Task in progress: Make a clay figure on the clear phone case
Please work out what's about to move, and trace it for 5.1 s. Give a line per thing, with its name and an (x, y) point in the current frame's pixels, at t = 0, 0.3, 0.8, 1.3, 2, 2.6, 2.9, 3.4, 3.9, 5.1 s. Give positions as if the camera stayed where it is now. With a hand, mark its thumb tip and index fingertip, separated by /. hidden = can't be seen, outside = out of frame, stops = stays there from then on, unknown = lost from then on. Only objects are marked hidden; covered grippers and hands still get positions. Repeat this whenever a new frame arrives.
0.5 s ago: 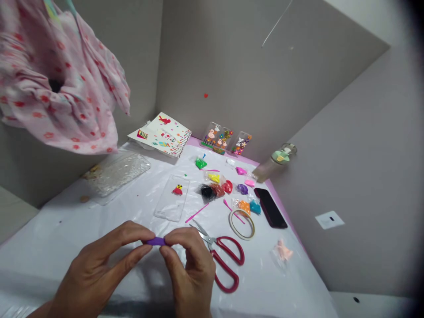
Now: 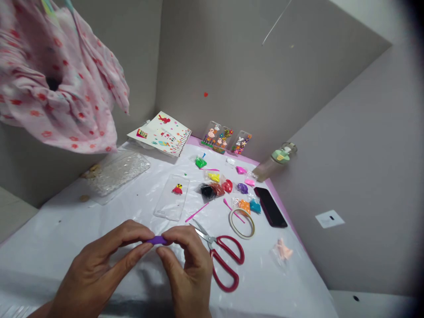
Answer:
left hand: (148, 247)/(148, 241) (146, 248)/(148, 241) (150, 249)/(148, 242) (146, 250)/(147, 236) (147, 249)/(149, 239) (145, 247)/(147, 237) (143, 248)/(145, 236) (141, 248)/(145, 242) (141, 244)/(146, 239) (133, 252)/(142, 242)
right hand: (162, 245)/(162, 240) (162, 246)/(160, 244) (160, 247)/(159, 244) (162, 246)/(159, 247) (165, 247)/(159, 248) (164, 247)/(156, 249) (165, 245)/(157, 248) stops

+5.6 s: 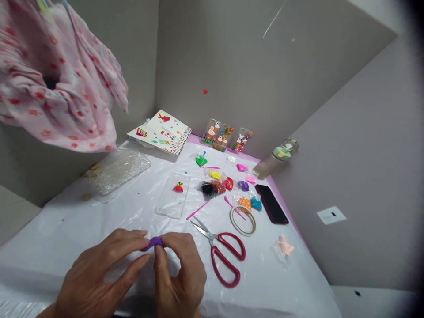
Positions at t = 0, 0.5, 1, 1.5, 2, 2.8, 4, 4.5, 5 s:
left hand: (138, 253)/(143, 244) (146, 236)/(151, 235) (148, 241)/(151, 238) (145, 238)/(148, 232) (143, 238)/(146, 233) (151, 242)/(152, 235) (143, 236)/(145, 230) (143, 236)/(148, 230) (148, 234)/(151, 232)
right hand: (167, 245)/(157, 245) (165, 243)/(156, 245) (163, 244)/(156, 245) (162, 242)/(153, 244) (159, 244)/(151, 244) (157, 241)/(159, 238) (151, 245)/(152, 244) (157, 243)/(154, 244) (161, 241)/(163, 229)

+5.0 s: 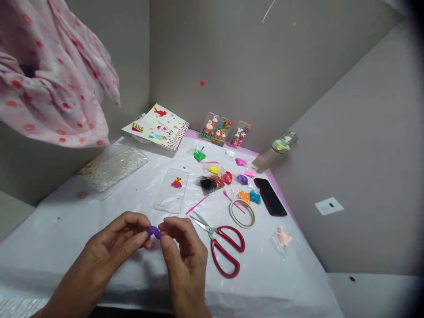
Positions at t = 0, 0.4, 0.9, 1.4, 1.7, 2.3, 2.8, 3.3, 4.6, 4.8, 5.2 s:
left hand: (146, 230)/(150, 228) (151, 239)/(152, 229) (144, 238)/(152, 234) (143, 241)/(148, 234) (139, 242)/(147, 234) (135, 245)/(147, 238) (137, 246)/(147, 241) (143, 241)/(144, 232) (149, 231)/(150, 227) (148, 236)/(151, 219) (145, 241)/(154, 227)
right hand: (160, 236)/(161, 225) (155, 231)/(158, 231) (145, 237)/(155, 232) (150, 233)/(156, 232) (152, 232)/(156, 234) (153, 232)/(158, 231) (152, 233)/(157, 233) stops

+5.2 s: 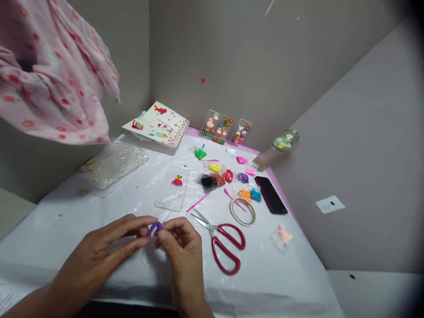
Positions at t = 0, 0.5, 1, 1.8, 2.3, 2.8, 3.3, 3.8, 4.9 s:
small purple clay piece: (155, 227) (153, 230) (151, 232) (152, 232) (149, 234) (148, 232) (155, 229) (155, 233) (155, 234)
right hand: (155, 231)/(160, 233) (157, 228)/(159, 233) (157, 231)/(159, 234) (158, 229)/(160, 233) (155, 231)/(157, 234) (153, 232)/(157, 231) (153, 234)/(161, 226) (154, 240)/(160, 233) (154, 242)/(160, 236)

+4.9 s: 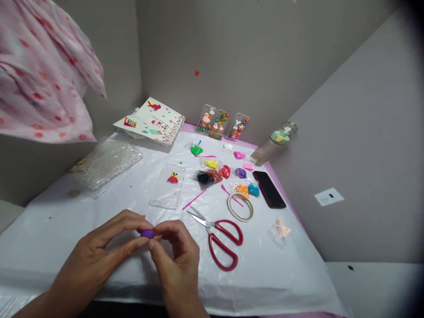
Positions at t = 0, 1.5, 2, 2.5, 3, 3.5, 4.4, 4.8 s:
small purple clay piece: (148, 233) (152, 231) (149, 230) (149, 232) (148, 233) (148, 232) (150, 233) (157, 229)
right hand: (147, 242)/(152, 236) (152, 231)/(156, 228) (149, 235)/(151, 229) (147, 238)/(151, 234) (146, 239)/(152, 234) (146, 238)/(152, 232) (152, 230)/(156, 223) (159, 222)/(163, 226)

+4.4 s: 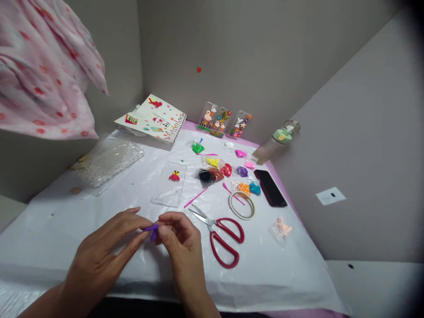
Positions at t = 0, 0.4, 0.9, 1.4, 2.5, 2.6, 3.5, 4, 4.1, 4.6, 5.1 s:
small purple clay piece: (153, 231) (159, 226) (155, 224) (152, 227) (150, 224) (150, 224) (172, 181) (175, 183) stops
left hand: (146, 235)/(152, 229) (152, 239)/(152, 234) (144, 231)/(152, 225) (146, 234)/(152, 231) (144, 228)/(143, 221) (146, 228)/(143, 221) (168, 186)/(171, 182) (169, 187)/(172, 183) (169, 190)/(173, 184) (171, 188)/(170, 186) (172, 185)/(174, 183)
right hand: (154, 228)/(159, 220) (162, 220)/(165, 223) (159, 220)/(161, 223) (155, 222)/(159, 226) (142, 234)/(159, 221) (134, 242)/(155, 223) (169, 179)/(172, 179) (177, 185)/(174, 182) (178, 185)/(174, 183) (177, 184)/(176, 186) (180, 186)/(178, 187)

